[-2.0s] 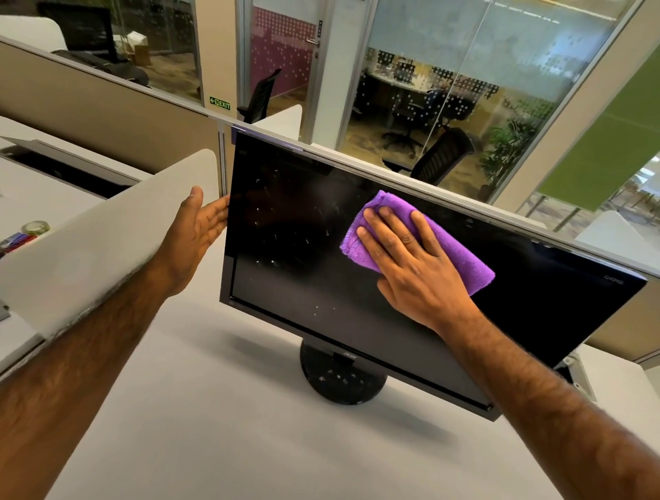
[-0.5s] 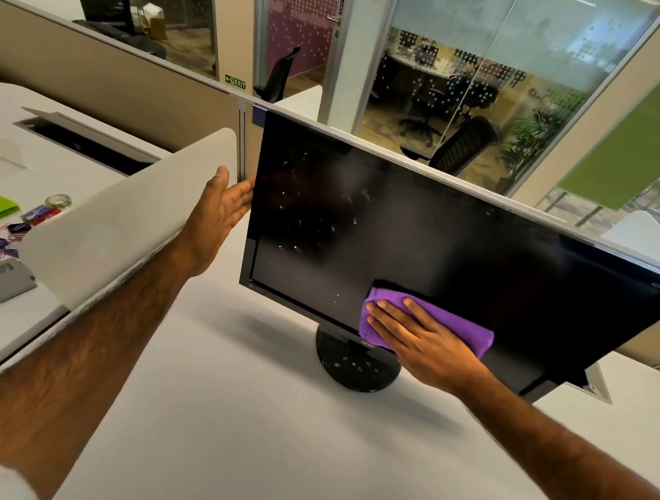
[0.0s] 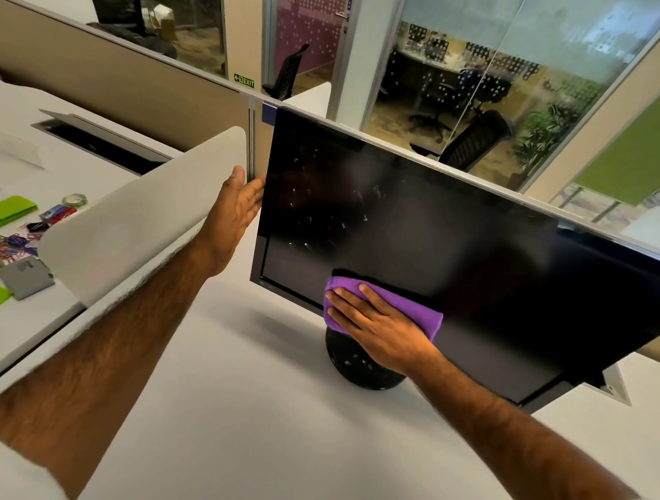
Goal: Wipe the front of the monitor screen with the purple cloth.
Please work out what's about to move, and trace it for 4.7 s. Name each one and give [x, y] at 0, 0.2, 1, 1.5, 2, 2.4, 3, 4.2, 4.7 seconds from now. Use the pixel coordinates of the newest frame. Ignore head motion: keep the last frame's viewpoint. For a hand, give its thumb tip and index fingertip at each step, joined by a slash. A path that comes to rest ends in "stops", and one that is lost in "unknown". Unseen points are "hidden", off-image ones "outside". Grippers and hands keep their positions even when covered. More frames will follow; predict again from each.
purple cloth: [383, 312] [416, 332] [403, 289] [421, 263] [398, 259] [405, 231] [407, 229] [390, 217] [395, 211]
left hand: [239, 172]/[264, 174] [239, 172]/[264, 175] [238, 170]/[264, 174] [240, 170]/[266, 173] [240, 168]/[267, 172] [240, 168]/[266, 172] [237, 170]/[265, 173] [229, 167]/[265, 176] [216, 118]/[271, 146]
right hand: [375, 329]/[333, 300] [412, 343]/[365, 321] [381, 304]/[351, 271] [396, 277]/[372, 238] [371, 277]/[346, 242] [371, 250]/[353, 207] [375, 247]/[355, 203] [359, 238]/[339, 192] [362, 237]/[340, 190]

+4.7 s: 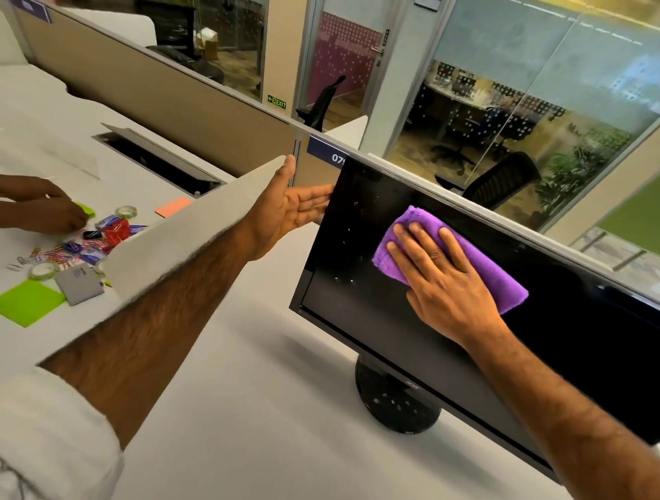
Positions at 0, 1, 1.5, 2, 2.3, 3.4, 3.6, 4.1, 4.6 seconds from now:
purple cloth: [449, 261] [410, 237] [398, 223] [394, 226] [400, 263] [412, 285] [377, 284] [350, 309] [381, 337]
left hand: [290, 161]/[331, 186] [296, 143]/[336, 179] [296, 148]/[336, 179] [296, 154]/[334, 179] [299, 155]/[337, 180] [297, 157]/[333, 181] [297, 158]/[333, 182] stops
right hand: [411, 281]/[397, 236] [376, 257]/[360, 211] [367, 245]/[351, 198] [360, 252]/[344, 204] [361, 283]/[351, 241] [379, 301]/[363, 261] [352, 299]/[333, 263] [334, 319]/[309, 291] [371, 348]/[341, 322]

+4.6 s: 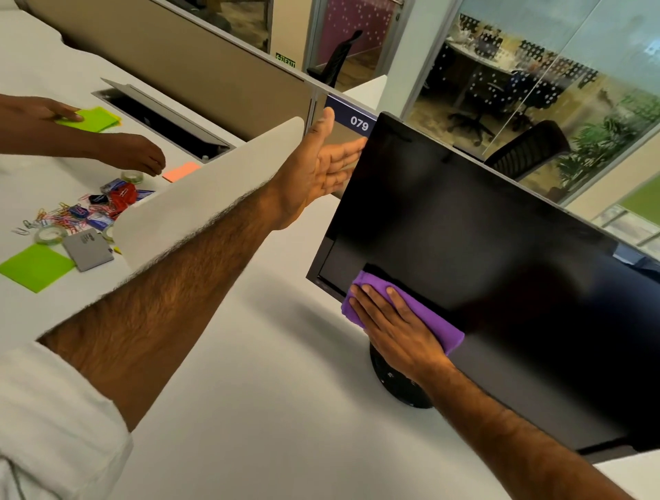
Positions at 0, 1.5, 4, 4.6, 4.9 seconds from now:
purple cloth: [402, 315] [432, 215] [506, 361] [479, 393] [535, 437]
left hand: [329, 120]/[361, 144] [330, 122]/[365, 141] [320, 131]/[356, 138] [309, 134]/[334, 137] [310, 134]/[335, 138]
right hand: [390, 326]/[361, 298] [388, 223]/[395, 176] [457, 353]/[480, 322] [468, 402]/[445, 366] [516, 450]/[494, 398]

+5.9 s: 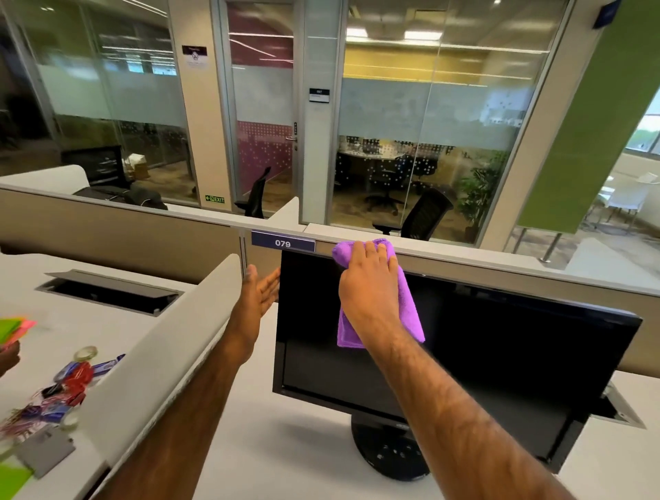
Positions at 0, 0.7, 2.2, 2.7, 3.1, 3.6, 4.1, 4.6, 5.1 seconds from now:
purple cloth: [377, 294] [333, 288] [303, 281] hidden hidden hidden hidden hidden [294, 276]
left hand: [254, 267]/[278, 267] [334, 251]/[339, 231] [290, 250]/[296, 238] unknown
right hand: [359, 272]/[361, 243] [332, 264]/[333, 252] [593, 317]/[589, 301] unknown

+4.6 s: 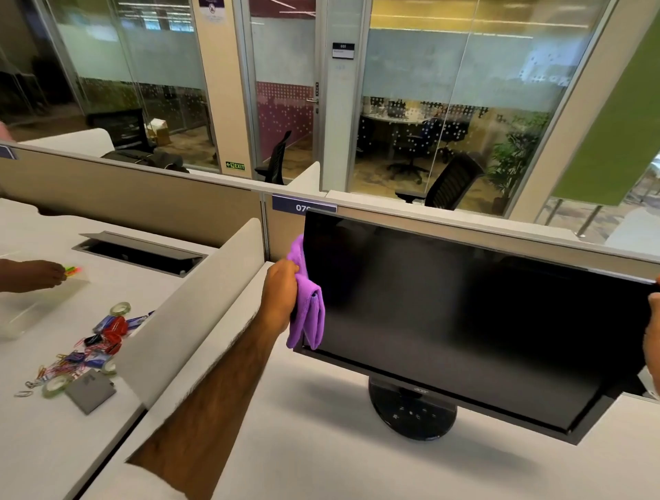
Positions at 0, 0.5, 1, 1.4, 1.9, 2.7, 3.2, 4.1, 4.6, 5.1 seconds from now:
purple cloth: hidden [317, 238] [394, 259] [473, 275] [507, 290] [489, 277] [492, 276] [658, 317] [651, 334] [611, 389]

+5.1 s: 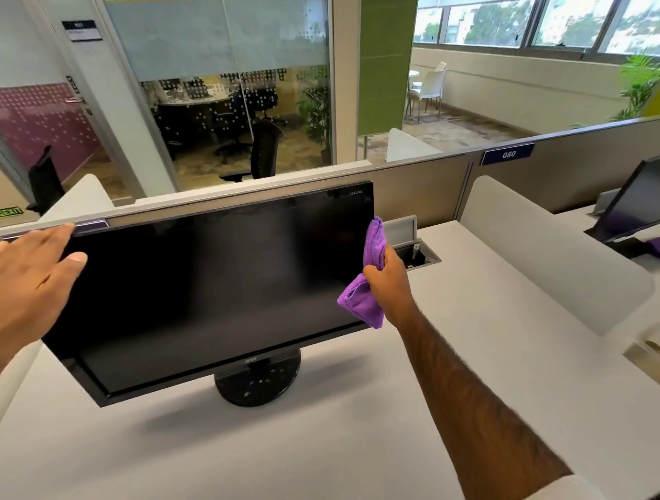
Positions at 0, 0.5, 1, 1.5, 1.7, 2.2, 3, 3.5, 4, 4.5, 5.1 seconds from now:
purple cloth: [366, 278] [369, 297] [367, 295] [366, 303] [366, 303] [361, 295] [358, 346] [315, 388] [303, 392] [253, 405] [245, 405]
left hand: [80, 254]/[77, 231] outside/[4, 239] outside [64, 252]/[52, 225] [147, 233]/[141, 210] [237, 226]/[226, 195] [238, 231]/[231, 199] [216, 220]/[214, 195] [134, 235]/[141, 208] [129, 242]/[141, 212] [85, 246]/[93, 215]
right hand: [366, 268]/[371, 249] [369, 287]/[373, 269] [367, 286]/[370, 269] [366, 291]/[372, 276] [364, 290]/[372, 274] [359, 284]/[377, 260] [366, 331]/[366, 322] [324, 369]/[319, 368] [282, 404]/[288, 358] [240, 423]/[233, 377] [230, 421]/[224, 373]

